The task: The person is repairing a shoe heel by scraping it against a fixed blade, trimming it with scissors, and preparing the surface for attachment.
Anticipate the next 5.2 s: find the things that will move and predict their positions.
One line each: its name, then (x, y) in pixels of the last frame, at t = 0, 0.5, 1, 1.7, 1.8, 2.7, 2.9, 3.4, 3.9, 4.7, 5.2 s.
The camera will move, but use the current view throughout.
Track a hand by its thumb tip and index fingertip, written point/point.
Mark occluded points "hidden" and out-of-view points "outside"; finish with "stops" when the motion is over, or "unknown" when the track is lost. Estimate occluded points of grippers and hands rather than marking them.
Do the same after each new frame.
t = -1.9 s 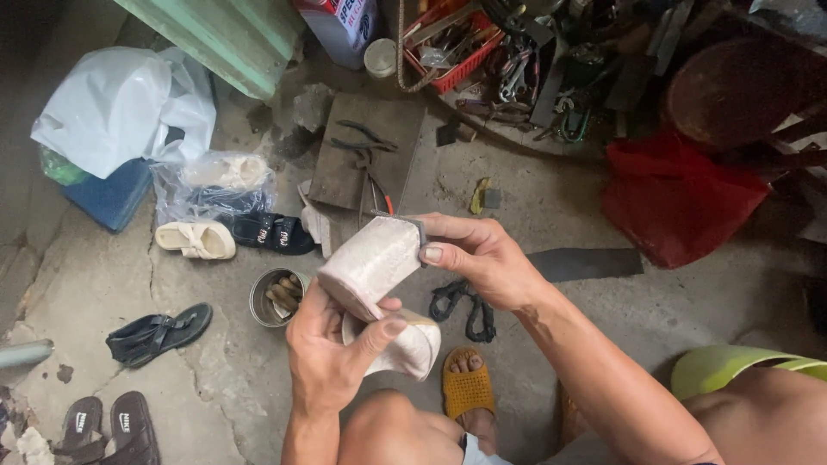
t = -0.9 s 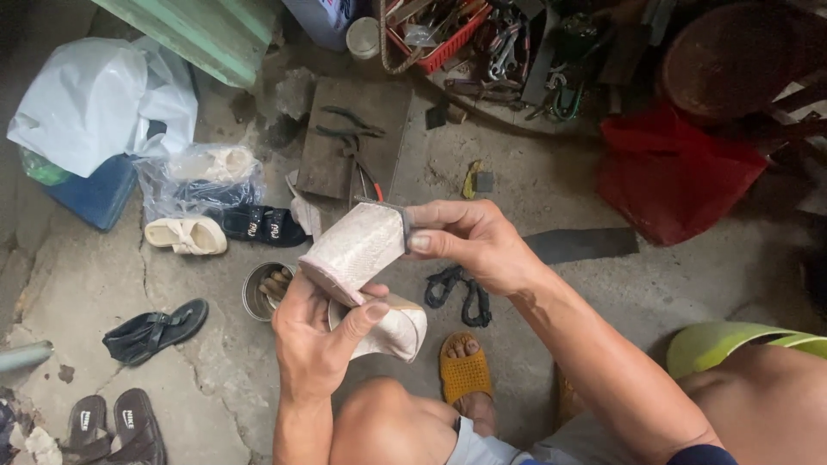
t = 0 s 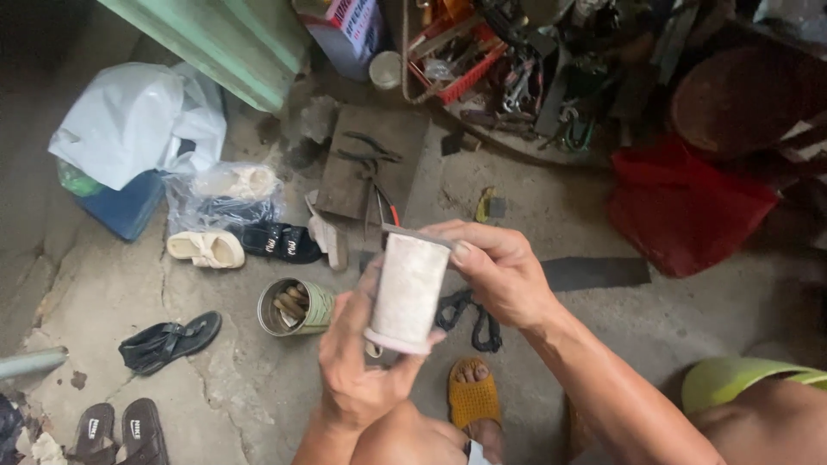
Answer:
pale pink block-heel sandal: (406, 297) (416, 270) (421, 316) (395, 306) (406, 262) (591, 237) (598, 235) (642, 239) (661, 241) (656, 233) (652, 232)
small dark rubber heel piece: (417, 235) (405, 210) (379, 259) hidden hidden (563, 172) (567, 167) (615, 154) (632, 148) (622, 155) (618, 154)
thin blue pen refill: (380, 209) (380, 209) (380, 209) (380, 209) (380, 209) (380, 209) (376, 181) (633, 204) (666, 169) (680, 188) (677, 167)
left hand: (442, 339)/(368, 275) (447, 315)/(386, 255) (397, 312)/(363, 245) (384, 375)/(325, 247) (372, 351)/(292, 216) (383, 241)/(389, 231) (395, 238)/(379, 199) (616, 287)/(616, 275) (642, 243)/(648, 223) (644, 264)/(643, 244) (640, 237)/(641, 226)
right hand: (453, 253)/(426, 243) (433, 333)/(432, 206) (475, 328)/(412, 234) (422, 356)/(410, 231) (422, 326)/(418, 182) (659, 220)/(591, 165) (657, 226)/(597, 162) (711, 249)/(631, 157) (730, 254)/(646, 157) (712, 254)/(644, 154) (704, 252)/(642, 155)

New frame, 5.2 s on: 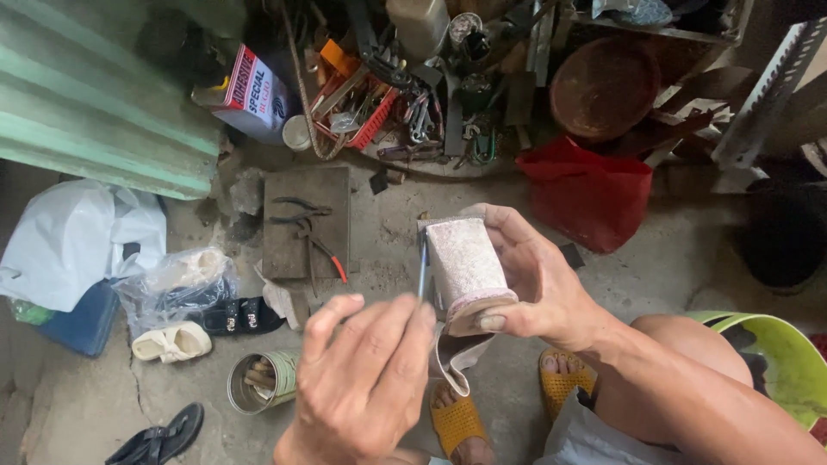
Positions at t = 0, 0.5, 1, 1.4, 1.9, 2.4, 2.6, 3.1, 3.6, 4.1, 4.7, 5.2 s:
pale pink block-heel sandal: (468, 297) (468, 290) (469, 290) (452, 295) (414, 315) (401, 316) (367, 299) (346, 330) (354, 379) (332, 405) stops
small dark rubber heel piece: (424, 235) (425, 229) (429, 223) (420, 234) (414, 251) (403, 275) (377, 249) (385, 285) (400, 279) (440, 283) (425, 280) (391, 273)
large scissors with black wrapped handles: (412, 333) (412, 333) (412, 333) (412, 333) (412, 333) (412, 333) (412, 333) (412, 333) (412, 333) (412, 333) (412, 330) (330, 334)
thin blue pen refill: (423, 271) (426, 252) (428, 264) (419, 259) (306, 279) (295, 258) (324, 269) stops
left hand: (426, 326)/(430, 313) (425, 317)/(434, 287) (438, 318)/(437, 306) (420, 323)/(428, 291) (315, 310)/(313, 292) (320, 282)/(300, 264) (335, 295)/(342, 277) (366, 347)/(352, 315) (356, 368)/(359, 356) (454, 353)/(425, 340) (430, 357)/(419, 349) (356, 372)/(327, 329)
right hand: (491, 318)/(461, 219) (493, 310)/(463, 215) (497, 308)/(466, 214) (487, 313)/(458, 217) (482, 295)/(446, 226) (444, 312)/(433, 250) (406, 282)/(411, 236) (385, 275)/(376, 278) (408, 267)/(405, 267) (449, 274)/(442, 268) (423, 287)/(427, 270) (389, 284)/(395, 265)

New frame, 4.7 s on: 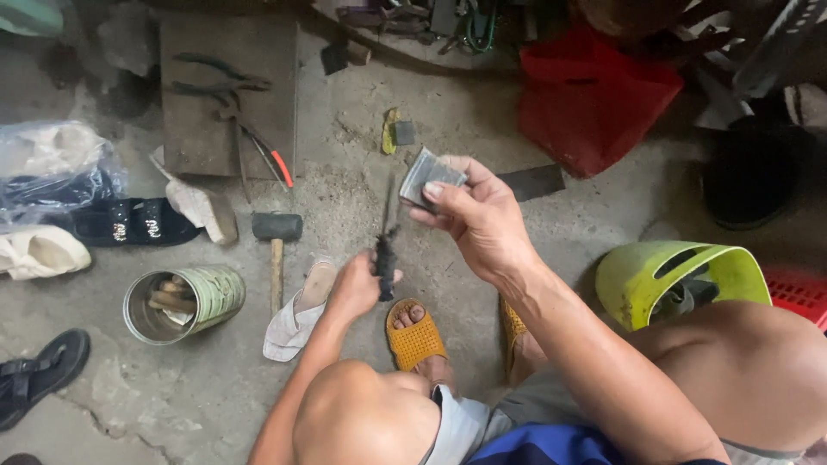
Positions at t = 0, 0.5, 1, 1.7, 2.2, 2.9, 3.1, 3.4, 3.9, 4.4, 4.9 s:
small dark rubber heel piece: (430, 181) (397, 164) (395, 165) (385, 168) (378, 179) (385, 181) (383, 184) (377, 194) (374, 200) (385, 187) (381, 193)
large scissors with black wrapped handles: (386, 245) (299, 249) (277, 269) (330, 247) (327, 247) (333, 252) (332, 249) (337, 249) (337, 254) (342, 242) (344, 255)
left hand: (399, 276)/(383, 266) (325, 294)/(285, 240) (344, 293)/(310, 231) (358, 293)/(317, 231) (355, 298)/(318, 230) (350, 282)/(330, 239) (354, 289)/(328, 230) (353, 296)/(330, 237) (360, 291)/(332, 231) (360, 282)/(342, 249) (366, 301)/(343, 234)
right hand: (429, 190)/(431, 168) (396, 178)/(401, 153) (391, 170)/(399, 151) (384, 179)/(385, 161) (375, 193)/(376, 172) (370, 192)/(372, 171) (372, 197)/(371, 178) (364, 205)/(362, 187) (369, 211)/(366, 193) (369, 197)/(366, 182) (374, 205)/(369, 204)

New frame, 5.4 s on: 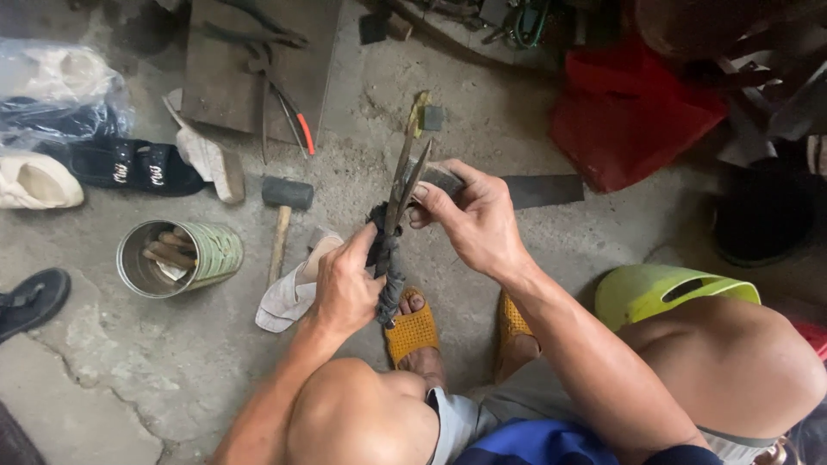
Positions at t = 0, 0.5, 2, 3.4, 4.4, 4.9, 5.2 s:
small dark rubber heel piece: (437, 181) (421, 191) (425, 184) (415, 200) (410, 197) (412, 196) (419, 185)
left hand: (398, 266)/(378, 230) (421, 273)/(398, 220) (400, 275)/(384, 211) (405, 262)/(391, 218) (401, 257)/(385, 220) (407, 260)/(383, 218) (403, 260)/(395, 234)
right hand: (416, 188)/(411, 184) (408, 202)/(405, 204) (411, 190)/(412, 198) (401, 204)/(398, 210) (400, 195)/(396, 198) (399, 196)/(399, 200) (407, 185)/(402, 181)

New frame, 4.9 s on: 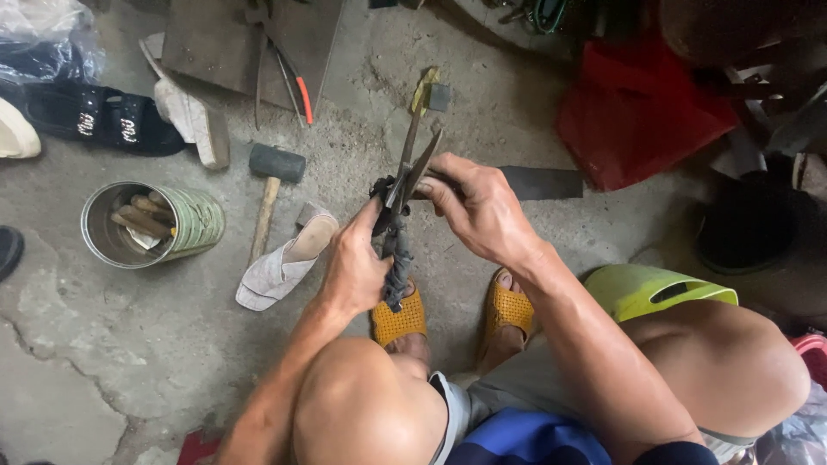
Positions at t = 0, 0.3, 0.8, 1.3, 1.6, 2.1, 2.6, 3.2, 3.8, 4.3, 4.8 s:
pale pink block-heel sandal: (286, 261) (286, 261) (286, 261) (286, 261) (286, 261) (286, 261) (286, 261) (286, 261) (289, 259) (352, 147) (299, 303)
small dark rubber heel piece: (430, 178) (438, 168) (437, 174) (438, 172) (432, 189) (466, 164) (603, 139) (630, 143) (625, 181) hidden hidden
large scissors with black wrapped handles: (398, 207) (401, 203) (401, 205) (402, 207) (402, 215) (382, 187) (377, 206) stops
left hand: (412, 245)/(389, 199) (405, 245)/(398, 217) (411, 256)/(394, 196) (417, 277)/(407, 233) (399, 271)/(400, 250) (387, 225)/(380, 204) (462, 206)/(455, 158) (457, 233)/(454, 184) (328, 249)/(302, 217) (406, 281)/(127, 90) outside/(63, 276)
right hand: (417, 178)/(416, 182) (425, 166)/(420, 162) (420, 177)/(417, 181) (421, 176)/(416, 169) (425, 189)/(427, 185) (489, 145)/(461, 153) (627, 135)/(612, 128) (659, 137)/(634, 129) (658, 184)/(630, 157) unknown

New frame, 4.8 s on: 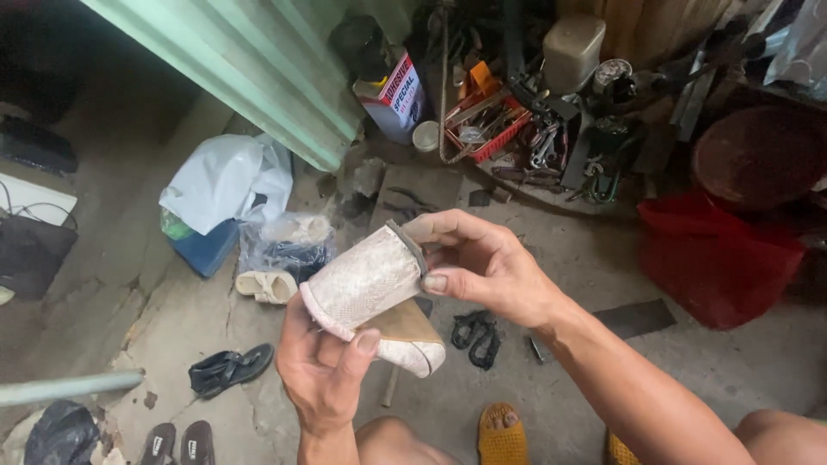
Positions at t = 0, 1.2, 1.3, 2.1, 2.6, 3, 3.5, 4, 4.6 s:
pale pink block-heel sandal: (377, 300) (403, 273) (404, 268) (423, 353) (401, 303) (391, 295) (395, 266) (386, 299) (398, 318)
small dark rubber heel piece: (408, 245) (428, 268) (427, 263) (372, 277) (373, 300) (365, 296) (426, 250) (414, 258) (416, 254)
left hand: (368, 332)/(336, 280) (378, 292)/(342, 233) (377, 288)/(333, 231) (358, 282)/(375, 235) (417, 320)/(366, 243) (410, 308)/(355, 245) (384, 288)/(334, 233) (371, 279)/(350, 237) (376, 268)/(378, 262)
right hand: (427, 284)/(407, 235) (427, 300)/(437, 260) (426, 294)/(435, 255) (421, 312)/(408, 240) (417, 331)/(403, 287) (416, 332)/(400, 261) (420, 289)/(436, 222) (432, 263)/(423, 247) (433, 261)/(429, 251)

